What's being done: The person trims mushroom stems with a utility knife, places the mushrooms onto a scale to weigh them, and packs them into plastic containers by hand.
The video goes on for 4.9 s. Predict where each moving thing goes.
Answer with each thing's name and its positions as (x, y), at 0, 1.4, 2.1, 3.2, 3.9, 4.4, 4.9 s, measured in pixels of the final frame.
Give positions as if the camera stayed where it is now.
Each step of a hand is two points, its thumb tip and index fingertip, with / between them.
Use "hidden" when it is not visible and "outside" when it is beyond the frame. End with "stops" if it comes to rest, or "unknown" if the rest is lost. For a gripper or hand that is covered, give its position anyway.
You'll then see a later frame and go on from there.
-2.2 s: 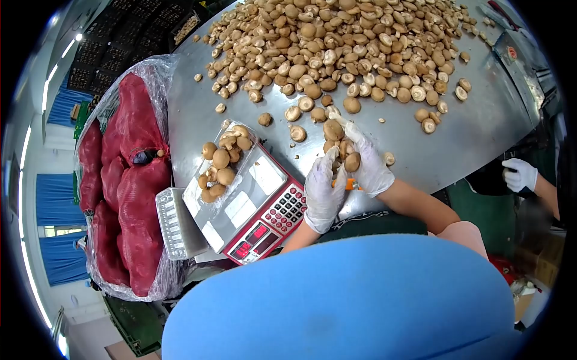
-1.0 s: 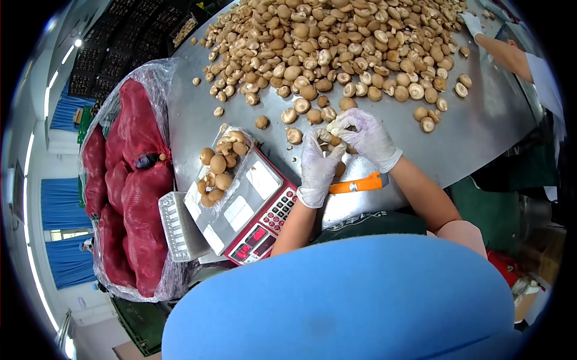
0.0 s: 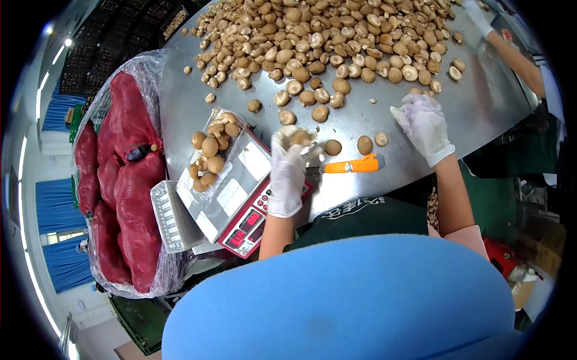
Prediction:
handful of brown mushrooms: (298, 140) (187, 183) (187, 182) hidden hidden hidden hidden
handful of brown mushrooms: (418, 97) (210, 136) (186, 161) (193, 144) hidden hidden hidden
left hand: (299, 139)/(298, 129) (197, 185)/(178, 178) (186, 193)/(172, 177) (203, 198)/(196, 185) (217, 180)/(199, 159) (199, 188)/(166, 172) (198, 204)/(169, 192)
right hand: (401, 113)/(402, 103) (216, 141)/(202, 128) (192, 164)/(184, 158) (192, 138)/(189, 133) (293, 85)/(282, 77) (279, 100)/(275, 97) (281, 65)/(287, 68)

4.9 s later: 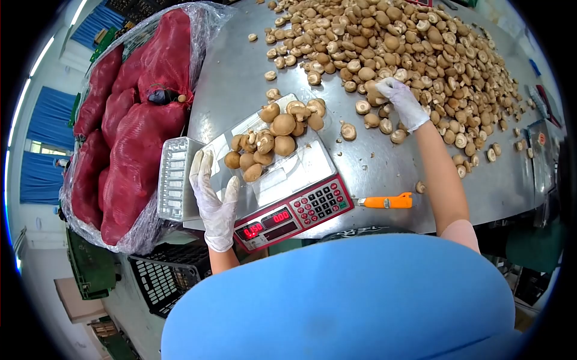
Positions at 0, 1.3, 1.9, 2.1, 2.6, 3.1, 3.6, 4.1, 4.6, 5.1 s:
brown mushroom: (377, 94) (356, 180) (459, 251) hidden hidden hidden hidden hidden hidden hidden
brown mushroom: hidden hidden (377, 121) (377, 121) (379, 120) (404, 157) (385, 184) (337, 193) (288, 189) hidden
brown mushroom: hidden hidden (403, 137) (403, 137) (414, 141) (427, 161) (413, 163) (364, 170) (376, 171) (394, 169)
left hand: (237, 181)/(209, 155) (350, 194)/(343, 163) (389, 204)/(401, 178) (399, 207)/(412, 186) (382, 144)/(385, 127) (407, 172)/(405, 146) (390, 198)/(383, 171) (328, 198)/(346, 184) (302, 205)/(289, 170) (264, 137)/(258, 115)
right hand: (374, 84)/(373, 88) (349, 194)/(348, 171) (456, 253)/(455, 242) (453, 200)/(453, 184) (413, 139)/(405, 137) (432, 148)/(412, 150) (420, 148)/(391, 161) (367, 146)/(345, 175) (377, 150)/(356, 173) (399, 148)/(376, 165)

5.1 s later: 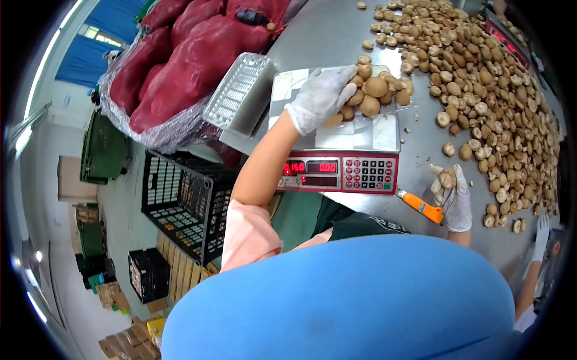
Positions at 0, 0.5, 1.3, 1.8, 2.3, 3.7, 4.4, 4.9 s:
brown mushroom: (447, 179) (429, 148) (335, 96) hidden hidden hidden hidden hidden
left hand: (354, 87)/(356, 66) (307, 80)/(307, 62) (299, 104)/(297, 80) (345, 68)/(344, 51) (358, 75)/(355, 64) (252, 110)/(252, 97) (306, 119)/(296, 94) (302, 120)/(292, 97)
right hand: (459, 164)/(432, 168) (434, 132)/(416, 132) (336, 103)/(331, 84) (396, 91)/(394, 78) (417, 117)/(417, 104) (435, 88)/(430, 84) (439, 97)/(430, 102) (446, 123)/(446, 112)

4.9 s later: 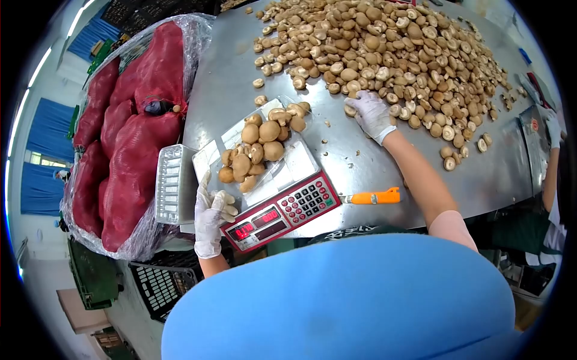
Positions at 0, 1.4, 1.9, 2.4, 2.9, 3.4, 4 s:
clear plastic tray of mushrooms: (261, 145) (261, 145) (262, 148) (312, 156) (439, 186) (473, 195) (495, 191)
left hand: (223, 192)/(210, 175) (231, 176)/(208, 157) (231, 190)/(215, 175) (274, 192)/(246, 161) (413, 200)/(406, 160) (449, 204)/(446, 172) (236, 176)/(227, 168)
right hand: (356, 111)/(350, 101) (317, 133)/(312, 140) (305, 106)/(307, 116) (373, 132)/(364, 126) (478, 200)/(474, 190) (502, 218)/(499, 212) (452, 193)/(456, 184)

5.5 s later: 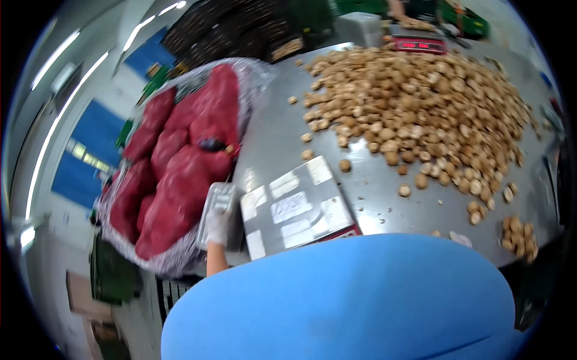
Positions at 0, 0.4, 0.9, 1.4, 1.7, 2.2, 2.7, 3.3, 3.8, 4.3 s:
empty clear plastic tray: (219, 214) (219, 213) (213, 179) (297, 202) stops
left hand: (229, 210)/(225, 214) (230, 207)/(225, 212) (217, 196)/(213, 198) (387, 251)/(393, 236) (417, 258)/(430, 237) (422, 253)/(433, 233) (420, 251)/(430, 230) (421, 252)/(430, 229) (422, 256)/(431, 233) (420, 257)/(427, 235)
right hand: (451, 244)/(452, 235) (452, 243)/(454, 234) (452, 242)/(453, 233) (477, 174)/(489, 157) (449, 149)/(457, 131) (430, 143)/(434, 122) (389, 154)/(385, 136) (455, 139)/(456, 137) (478, 215)/(478, 209) (421, 210)/(416, 187)

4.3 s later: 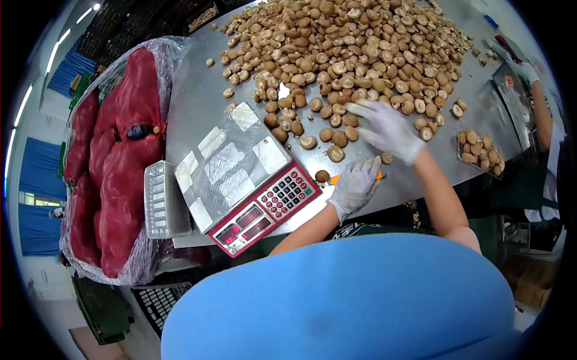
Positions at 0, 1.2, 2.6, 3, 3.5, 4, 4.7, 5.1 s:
small bunch of brown mushrooms: hidden hidden (346, 100) (342, 122) (396, 160) (450, 201) hidden hidden
left hand: (378, 182)/(378, 157) (371, 186)/(376, 161) (362, 116)/(365, 108) (348, 129)/(349, 123) (389, 175)/(393, 156) (392, 159)/(407, 136) (378, 121)/(376, 111) (370, 120)/(372, 113)
right hand: (364, 130)/(352, 107) (363, 81)/(350, 85) (390, 136)/(371, 120) (421, 117)/(411, 98) (399, 163)/(397, 145) (450, 214)/(443, 194) (398, 100)/(401, 78) (399, 126)/(399, 124)

